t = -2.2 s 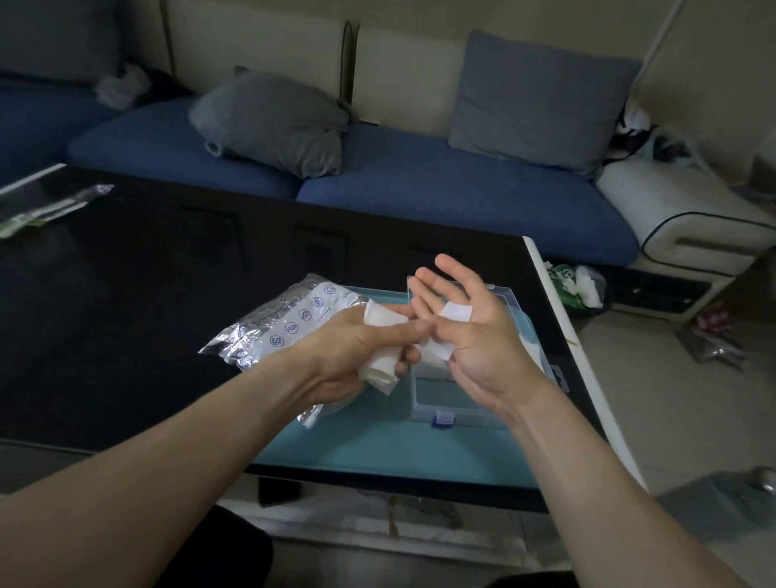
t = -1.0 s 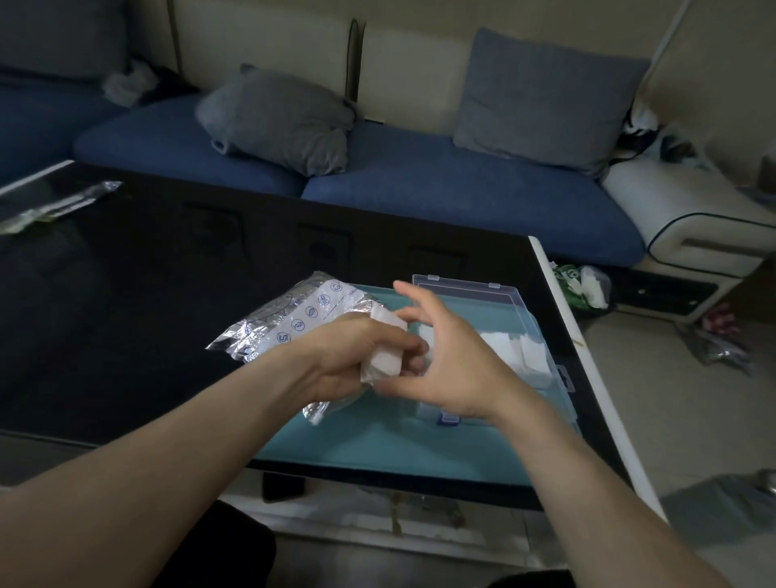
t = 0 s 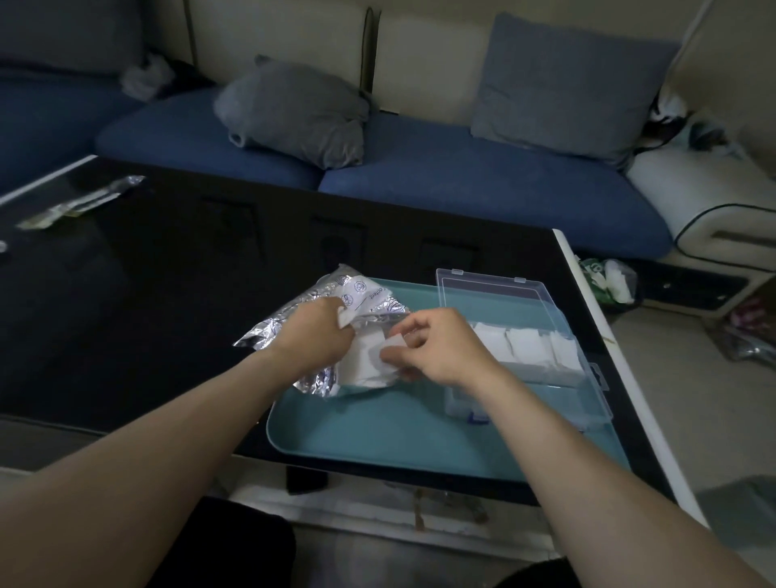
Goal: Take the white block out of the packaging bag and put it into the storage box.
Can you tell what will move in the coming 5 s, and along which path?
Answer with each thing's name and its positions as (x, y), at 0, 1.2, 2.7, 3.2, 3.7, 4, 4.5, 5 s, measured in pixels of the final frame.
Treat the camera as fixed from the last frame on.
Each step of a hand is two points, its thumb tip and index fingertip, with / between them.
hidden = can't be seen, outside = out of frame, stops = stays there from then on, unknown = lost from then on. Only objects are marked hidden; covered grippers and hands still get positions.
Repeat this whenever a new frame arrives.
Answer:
silver foil packaging bag: (330, 321) (331, 330) (341, 361) (335, 329) stops
stack of white square pads: (346, 318) (337, 316) (356, 287) (420, 295) (441, 324) (437, 336) (440, 340) (442, 345)
left hand: (347, 323)/(344, 328) (345, 327)/(344, 337) (386, 294)/(360, 301) (455, 305)/(451, 305) (492, 326)/(476, 327) (463, 281)/(506, 318) (472, 300)/(482, 325) (475, 299)/(486, 326)
right hand: (383, 357)/(390, 341) (343, 380)/(375, 348) (448, 339)/(453, 336) (480, 339)/(486, 322) (497, 309)/(504, 300) (512, 306)/(508, 295) (500, 316)/(497, 302) (435, 366)/(453, 301)

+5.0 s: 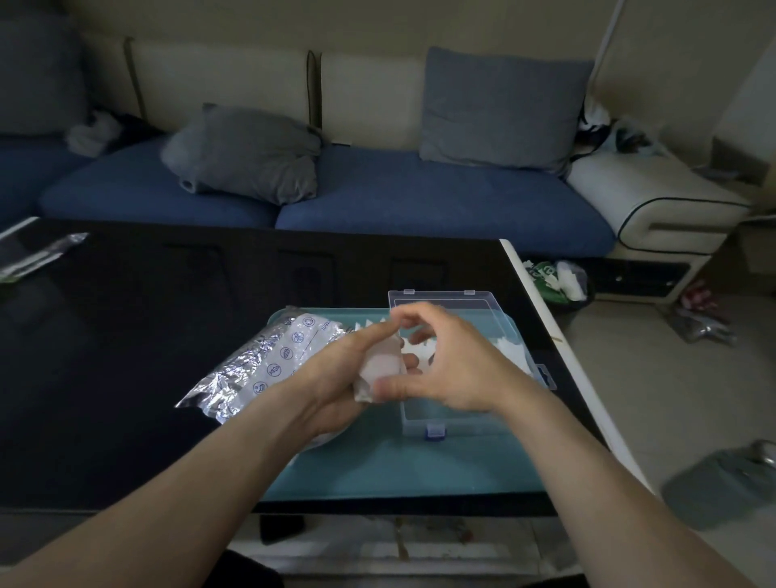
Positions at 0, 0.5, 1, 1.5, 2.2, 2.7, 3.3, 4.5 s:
stack of white square pads: (380, 367) (392, 376) (388, 354) (389, 355) (359, 338) (379, 357) stops
left hand: (406, 319)/(421, 343) (426, 359)/(440, 355) (406, 350)/(419, 342) (403, 343)/(413, 343) (375, 324)/(385, 331) (408, 349)/(418, 339) (412, 367)/(420, 348) (404, 347)/(406, 345)
right hand: (371, 390)/(388, 322) (371, 416)/(375, 333) (415, 355)/(415, 346) (416, 361)/(412, 346) (431, 330)/(436, 328) (377, 414)/(387, 319) (355, 419)/(360, 324) (368, 399)/(386, 331)

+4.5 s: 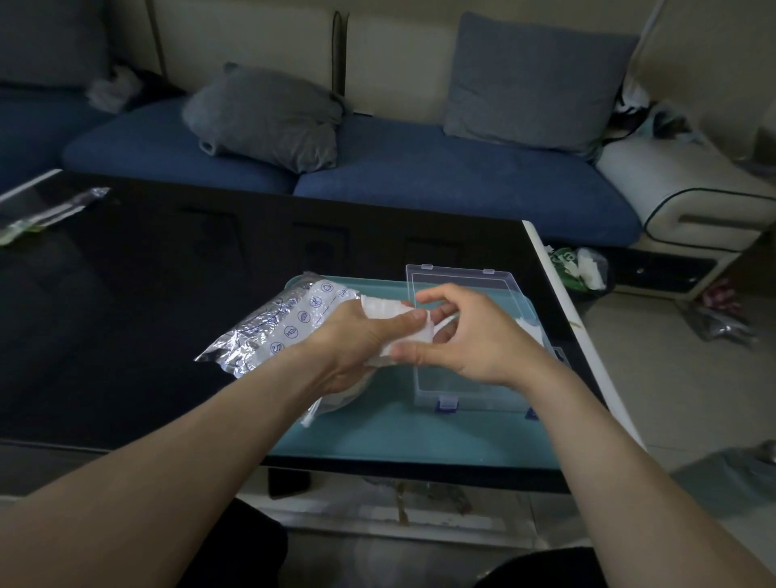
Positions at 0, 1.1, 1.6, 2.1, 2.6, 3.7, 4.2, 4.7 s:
stack of white square pads: (395, 329) (400, 318) (399, 327) (400, 340) (398, 337) (413, 343) (416, 346) (397, 351)
left hand: (425, 316)/(426, 316) (418, 278)/(438, 306) (404, 264)/(444, 314) (438, 341)/(444, 331) (430, 355)/(436, 335) (432, 372)/(428, 319) (439, 381)/(433, 329) (429, 322)/(434, 335)
right hand: (388, 364)/(407, 300) (419, 307)/(427, 304) (407, 310)/(412, 314) (376, 378)/(381, 304) (375, 373)/(391, 325) (401, 328)/(401, 322) (415, 313)/(415, 323) (456, 267)/(455, 261)

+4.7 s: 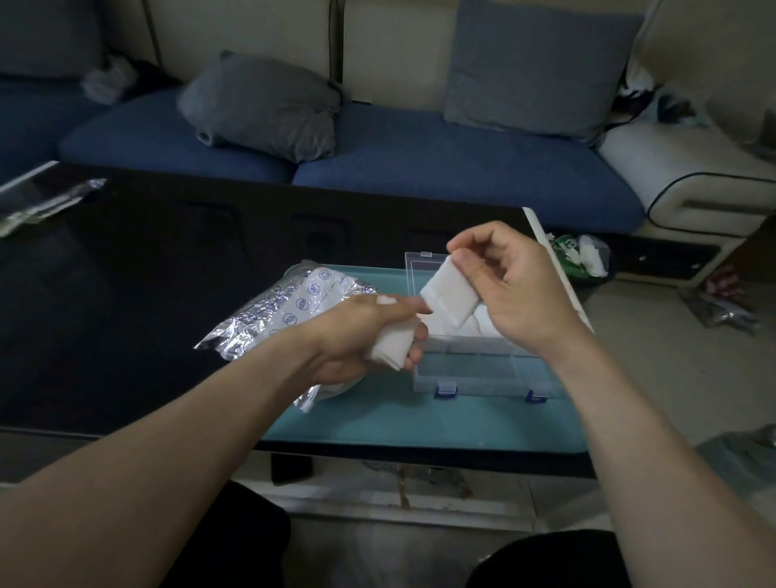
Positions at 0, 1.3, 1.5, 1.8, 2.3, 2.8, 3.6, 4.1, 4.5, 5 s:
stack of white square pads: (394, 336) (405, 330) (413, 328) (415, 313) (432, 322) (441, 344) (435, 369) (439, 371) (435, 369) (443, 371)
left hand: (427, 307)/(431, 320) (435, 344)/(445, 328) (440, 339)/(438, 339) (422, 301)/(433, 310) (432, 291)/(438, 331) (413, 343)/(405, 372) (415, 371)/(419, 381) (416, 372)/(425, 393) (419, 374)/(418, 383) (416, 362)/(417, 380)
right hand: (453, 250)/(451, 245) (388, 359)/(390, 314) (400, 366)/(395, 296) (423, 318)/(431, 309) (432, 305)/(424, 341) (451, 341)/(453, 344) (439, 355)/(450, 358) (434, 370)/(456, 362) (431, 385)/(457, 366) (433, 369)/(460, 363)

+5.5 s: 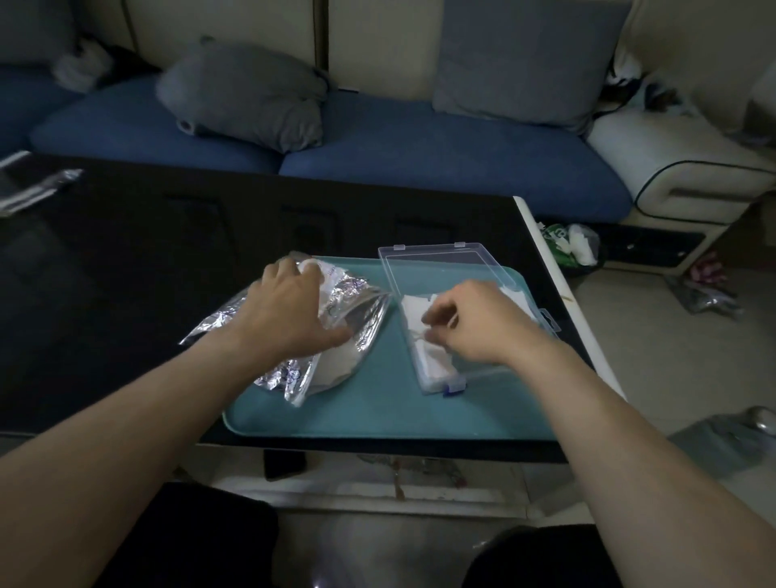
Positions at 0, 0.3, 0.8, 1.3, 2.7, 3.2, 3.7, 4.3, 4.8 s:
silver foil packaging bag: (297, 331) (293, 322) (289, 318) (286, 318) (277, 307) stops
stack of white square pads: hidden hidden (334, 330) (351, 324) (424, 290) (422, 299) (414, 300) (419, 300) (424, 311)
left hand: (351, 321)/(321, 280) (297, 301)/(295, 307) (296, 299)/(295, 308) (298, 299)/(295, 309) (425, 278)/(441, 280) (429, 270)/(442, 288) (452, 298)/(450, 308) (430, 310)/(431, 307) (427, 278)/(457, 316)
right hand: (429, 339)/(425, 326) (337, 359)/(356, 349) (324, 341)/(341, 314) (361, 326)/(360, 315) (458, 286)/(467, 275) (428, 301)/(450, 270) (433, 303)/(431, 271) (448, 297)/(449, 298) (460, 298)/(456, 292)

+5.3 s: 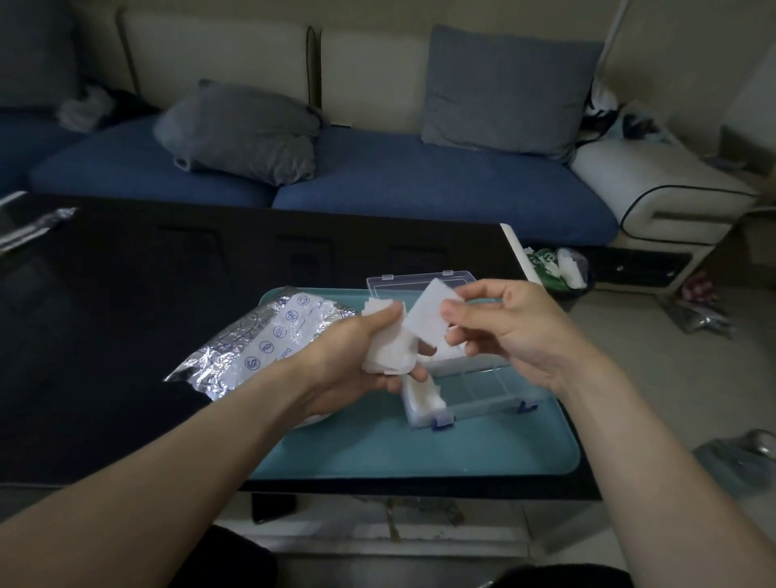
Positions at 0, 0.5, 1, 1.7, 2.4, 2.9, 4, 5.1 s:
stack of white square pads: (390, 341) (387, 329) (394, 331) (394, 338) (380, 354) (380, 341) (382, 360) (418, 329)
left hand: (404, 306)/(431, 332) (412, 307)/(427, 316) (397, 301)/(416, 314) (411, 297)/(429, 312) (422, 341)/(425, 334) (413, 361)/(413, 341) (415, 365)/(422, 353) (425, 404)/(424, 385)
right hand: (439, 310)/(445, 305) (410, 335)/(413, 318) (413, 326)/(412, 327) (404, 324)/(412, 298) (368, 385)/(378, 336) (363, 385)/(359, 308) (367, 394)/(351, 296) (425, 333)/(422, 323)

